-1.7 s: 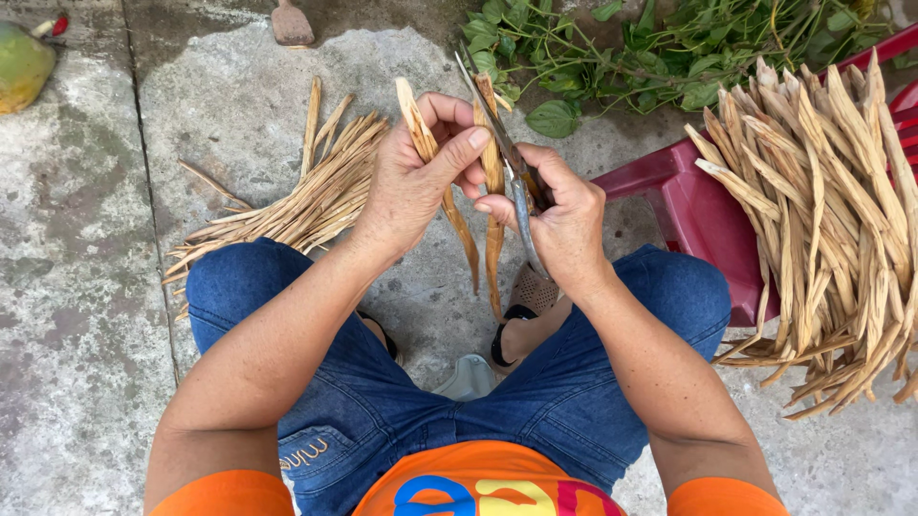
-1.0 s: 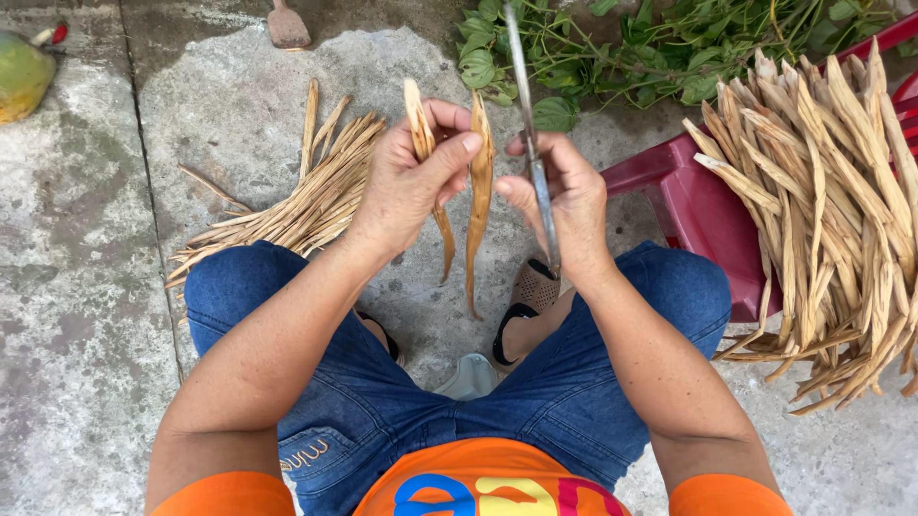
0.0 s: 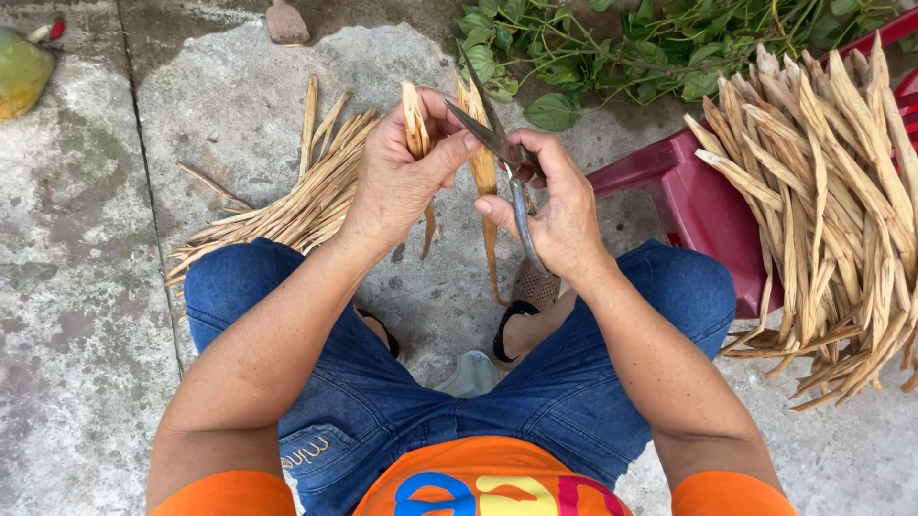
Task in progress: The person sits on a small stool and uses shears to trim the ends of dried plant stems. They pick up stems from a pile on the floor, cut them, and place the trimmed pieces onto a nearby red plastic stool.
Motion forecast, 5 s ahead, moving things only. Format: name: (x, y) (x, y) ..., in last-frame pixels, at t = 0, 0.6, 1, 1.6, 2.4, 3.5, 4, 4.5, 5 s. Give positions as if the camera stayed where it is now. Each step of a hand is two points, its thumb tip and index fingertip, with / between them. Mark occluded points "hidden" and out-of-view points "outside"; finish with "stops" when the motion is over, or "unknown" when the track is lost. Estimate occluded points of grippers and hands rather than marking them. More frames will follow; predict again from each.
metal shears: (512, 161) (507, 163) (507, 157) (450, 141) hidden hidden (581, 61) (617, 191) (607, 121)
pair of dried plant stems: (456, 165) (456, 178) (452, 172) (417, 146) hidden hidden hidden hidden hidden
left hand: (473, 136)/(463, 126) (465, 126)/(468, 126) (465, 125)/(466, 126) (402, 121)/(412, 117) (422, 92)/(421, 70) (490, 97)/(488, 89) (425, 140)/(423, 136) (335, 142)/(343, 139) (351, 181)/(339, 166)
right hand: (473, 209)/(513, 140) (469, 204)/(507, 147) (474, 196)/(498, 151) (429, 192)/(456, 135) outside (648, 55)/(642, 61) (564, 85)/(598, 51) (619, 148)/(607, 167) (583, 110)/(595, 96)

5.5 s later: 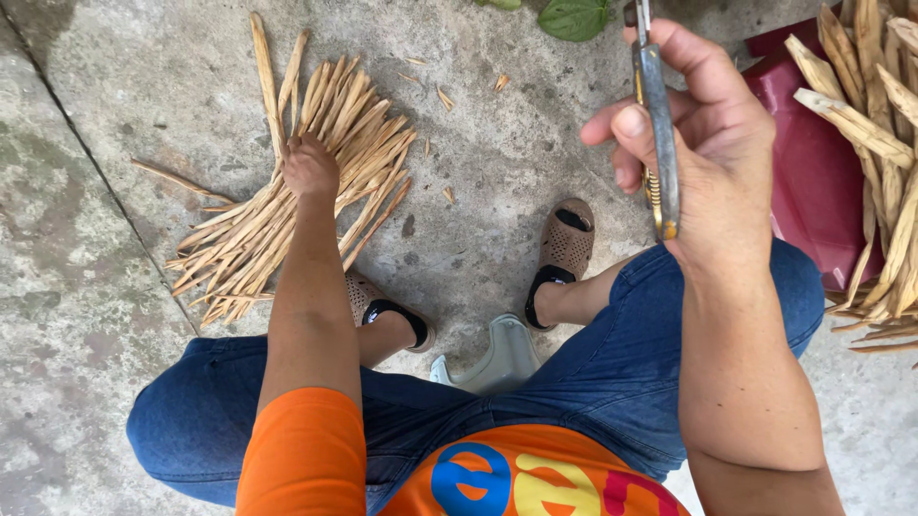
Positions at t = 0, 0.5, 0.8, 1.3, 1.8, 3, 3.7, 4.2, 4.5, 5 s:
metal shears: (648, 72) (655, 52) (673, 23) (579, 61) (563, 109) (495, 169) (525, 149) (594, 123) (590, 119) (555, 139)
pair of dried plant stems: hidden hidden (299, 93) (497, 228) (467, 227) (444, 223) (453, 222) (482, 228) (491, 234) (463, 244)
left hand: (329, 144)/(303, 134) (333, 141)/(316, 138) (317, 44)/(320, 43) (514, 225)/(530, 206) (471, 204)/(485, 188) (438, 193)/(470, 178) (462, 200)/(478, 188) (505, 215)/(512, 198) (503, 223)/(510, 186) (473, 209)/(468, 186)
right hand: (615, 109)/(637, 42) (620, 89)/(638, 14) (642, 70)/outside (546, 127)/(582, 31) (524, 175)/(548, 75) (476, 232)/(482, 159) (494, 214)/(509, 137) (518, 182)/(563, 105) (509, 191)/(548, 108) (494, 204)/(531, 113)

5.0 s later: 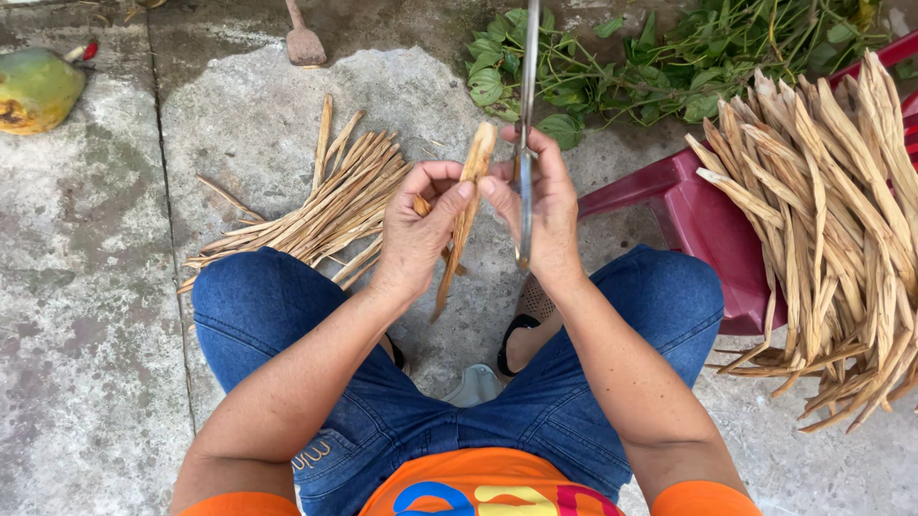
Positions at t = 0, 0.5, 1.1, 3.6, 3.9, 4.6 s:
metal shears: (522, 146) (474, 177) (471, 182) (882, 145) (580, 121) (548, 119)
left hand: (465, 188)/(463, 176) (436, 165)/(427, 162) (439, 164)/(433, 164) (363, 100)/(362, 96) unknown
right hand: (479, 183)/(509, 131) (440, 234)/(477, 160) (441, 232)/(476, 173) (873, 100)/(855, 117) (553, 138)/(575, 104) (533, 156)/(552, 116)

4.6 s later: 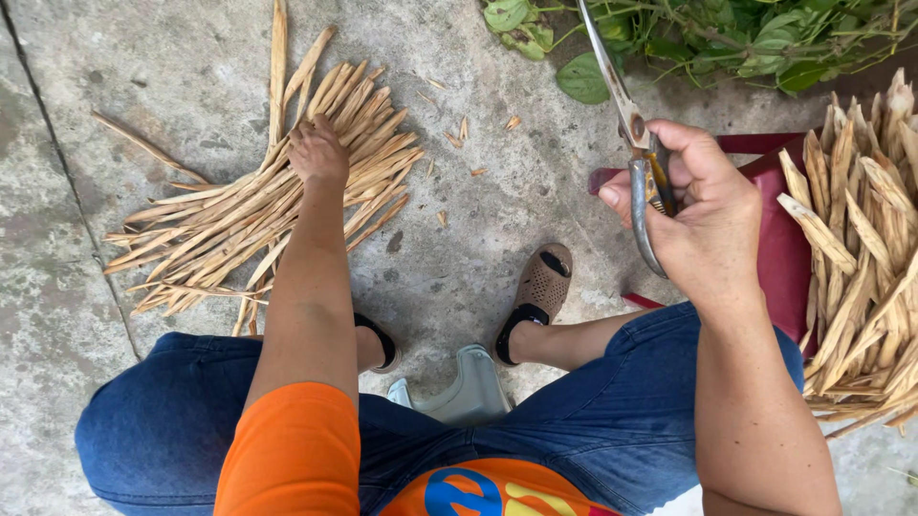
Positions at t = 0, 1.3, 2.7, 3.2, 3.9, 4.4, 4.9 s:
metal shears: (637, 138) (727, 165) (614, 201) (558, 226) (581, 218) (580, 236) (571, 240)
pair of dried plant stems: hidden (551, 289) (509, 277) (494, 261) (506, 248) (524, 286) (527, 294)
left hand: (338, 138)/(320, 123) (575, 249)/(578, 226) (542, 213)/(543, 207) (527, 200)/(532, 196) (524, 219)/(523, 196) (538, 222)/(536, 204) (542, 225)/(540, 212)
right hand: (606, 188)/(643, 133) (653, 196)/(706, 128) (553, 262)/(582, 194) (510, 293)/(574, 209) (532, 280)/(578, 205) (522, 297)/(578, 210) (522, 303)/(552, 226)

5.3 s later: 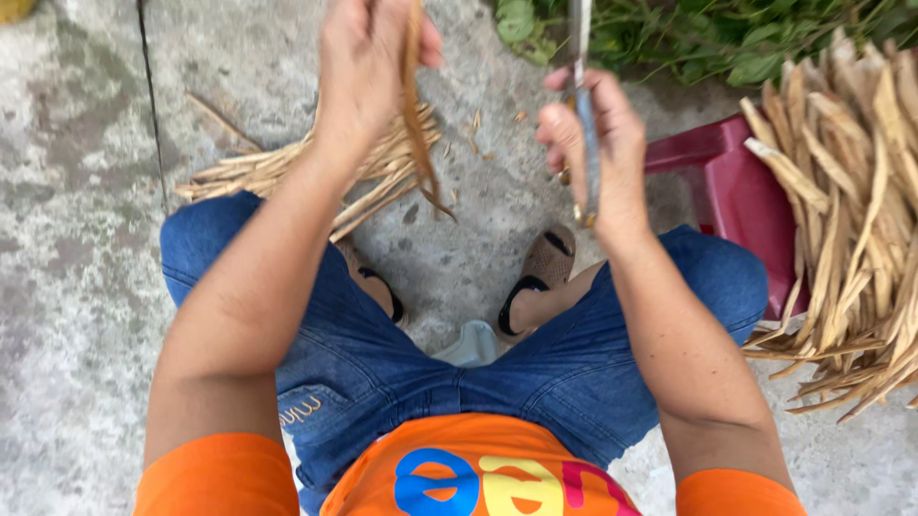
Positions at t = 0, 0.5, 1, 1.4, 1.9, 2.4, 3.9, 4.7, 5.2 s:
metal shears: (579, 89) (596, 84) (573, 90) (574, 87) (606, 52) (635, 31) (525, 100) stops
pair of dried plant stems: (413, 79) (248, 162) hidden hidden hidden hidden hidden hidden hidden
small bunch of dried plant stems: hidden hidden hidden hidden (400, 68) (481, 135) (458, 115) (459, 117) (463, 125)
left hand: outside/(413, 23) (352, 81)/(332, 72) (399, 131)/(375, 118) (401, 130)/(375, 115) (447, 39)/(441, 45) (515, 121)/(510, 126) (475, 62)/(479, 59) (479, 64)/(485, 61) (486, 73)/(493, 73)
right hand: (539, 107)/(551, 87) (569, 102)/(563, 88) (544, 120)/(548, 104) (541, 114)/(546, 99) (555, 85)/(577, 49) (559, 80)/(593, 20) (480, 144)/(519, 82) (473, 144)/(508, 94) (478, 134)/(504, 93)

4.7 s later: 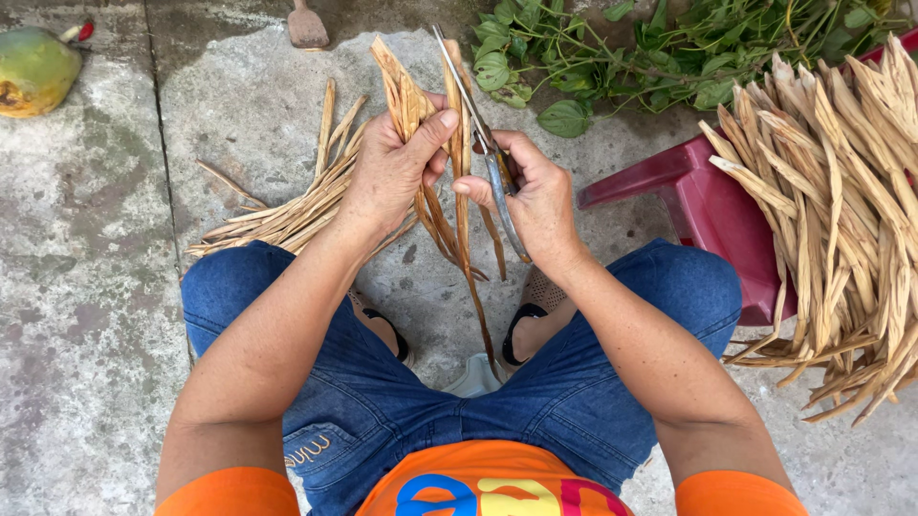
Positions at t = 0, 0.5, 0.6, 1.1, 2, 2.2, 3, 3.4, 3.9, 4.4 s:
metal shears: (488, 149) (493, 148) (494, 148) (510, 129) (494, 130) (517, 123) (516, 124) (501, 130) (501, 132) (489, 146)
left hand: (451, 118)/(457, 116) (458, 126)/(466, 124) (459, 129)/(466, 126) (458, 121)/(468, 131) (454, 148)/(478, 131) (430, 133)/(449, 102) (448, 119)/(449, 109) (463, 127)/(456, 109) (445, 112)/(447, 98) (451, 121)/(455, 119)
right hand: (452, 187)/(481, 141) (457, 178)/(477, 140) (461, 178)/(479, 147) (466, 170)/(491, 128) (467, 168)/(492, 125) (476, 157)/(503, 121) (474, 163)/(495, 125) (462, 174)/(484, 130) (465, 171)/(491, 124) (452, 180)/(480, 129)

